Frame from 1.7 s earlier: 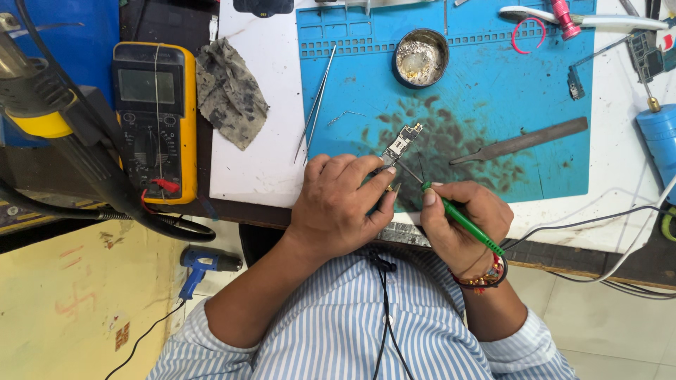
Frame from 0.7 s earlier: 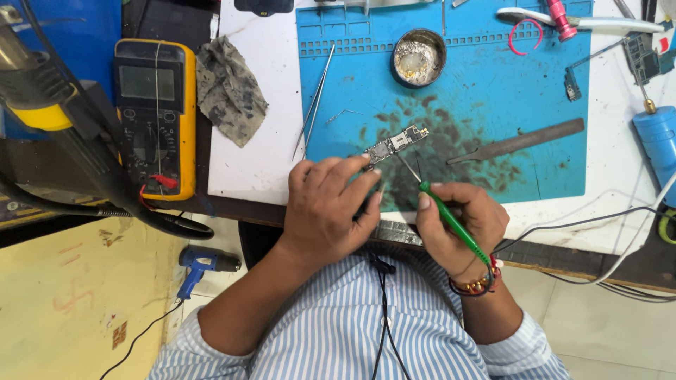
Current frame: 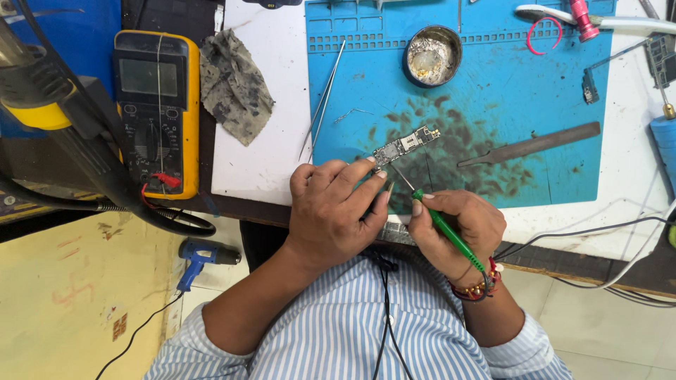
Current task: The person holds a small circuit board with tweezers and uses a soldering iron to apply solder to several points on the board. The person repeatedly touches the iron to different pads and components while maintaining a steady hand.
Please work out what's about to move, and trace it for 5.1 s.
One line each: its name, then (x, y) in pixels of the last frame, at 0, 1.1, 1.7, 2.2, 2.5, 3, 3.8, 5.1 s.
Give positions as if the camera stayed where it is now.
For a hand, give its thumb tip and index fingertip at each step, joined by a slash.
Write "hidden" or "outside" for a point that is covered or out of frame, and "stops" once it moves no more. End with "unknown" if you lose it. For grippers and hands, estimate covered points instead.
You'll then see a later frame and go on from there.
right hand: (417, 203)/(431, 202) (419, 201)/(434, 201) (420, 201)/(434, 200) (425, 198)/(438, 198) (427, 195)/(442, 195) (429, 194)/(441, 193) (414, 203)/(426, 201) (414, 203)/(426, 201)

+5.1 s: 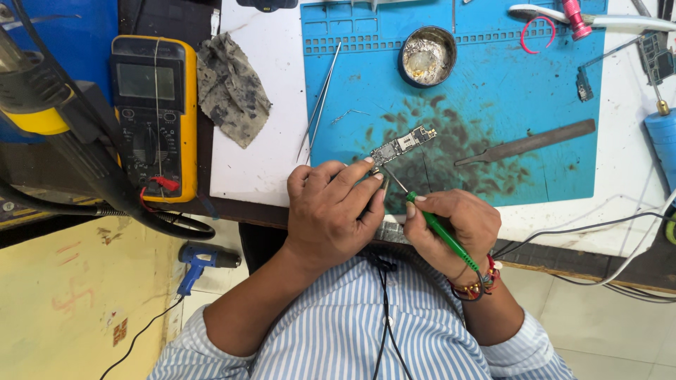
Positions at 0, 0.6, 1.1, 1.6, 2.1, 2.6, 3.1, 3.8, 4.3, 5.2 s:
green soldering iron: (434, 223) (432, 223) (433, 223) (433, 223) (434, 223) (436, 222) (437, 221) (444, 218) stops
left hand: (381, 194)/(374, 176) (381, 194)/(374, 176) (381, 193)/(375, 177) (381, 194)/(375, 177) (381, 194)/(374, 176) (381, 194)/(375, 176) (382, 193)/(376, 176) (382, 195)/(375, 178) outside/(452, 343) outside
right hand: (411, 204)/(423, 202) (410, 205)/(423, 203) (411, 203)/(423, 201) (411, 203)/(423, 202) (413, 204)/(426, 202) (415, 203)/(428, 201) (416, 203)/(428, 200) (424, 196)/(437, 197) (431, 192)/(441, 191) (430, 193)/(440, 190)

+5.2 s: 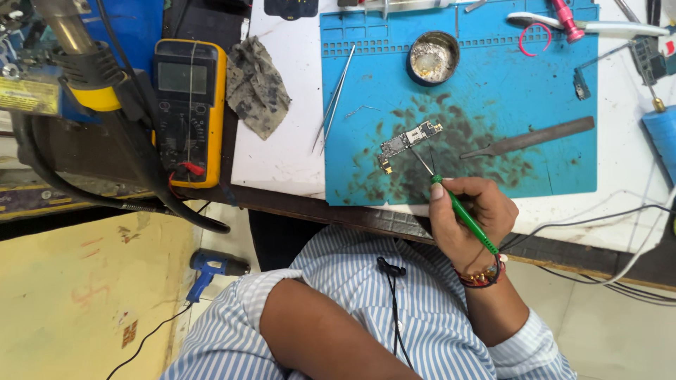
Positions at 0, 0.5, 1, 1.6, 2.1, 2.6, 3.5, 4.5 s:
green soldering iron: (456, 207) (460, 211) (447, 218) (441, 219) stops
left hand: outside/(478, 372) outside/(482, 351) (385, 193)/(381, 173) (388, 190)/(389, 171) stops
right hand: (440, 185)/(450, 182) (446, 190)/(457, 186) (427, 197)/(439, 193) (421, 200)/(434, 199) stops

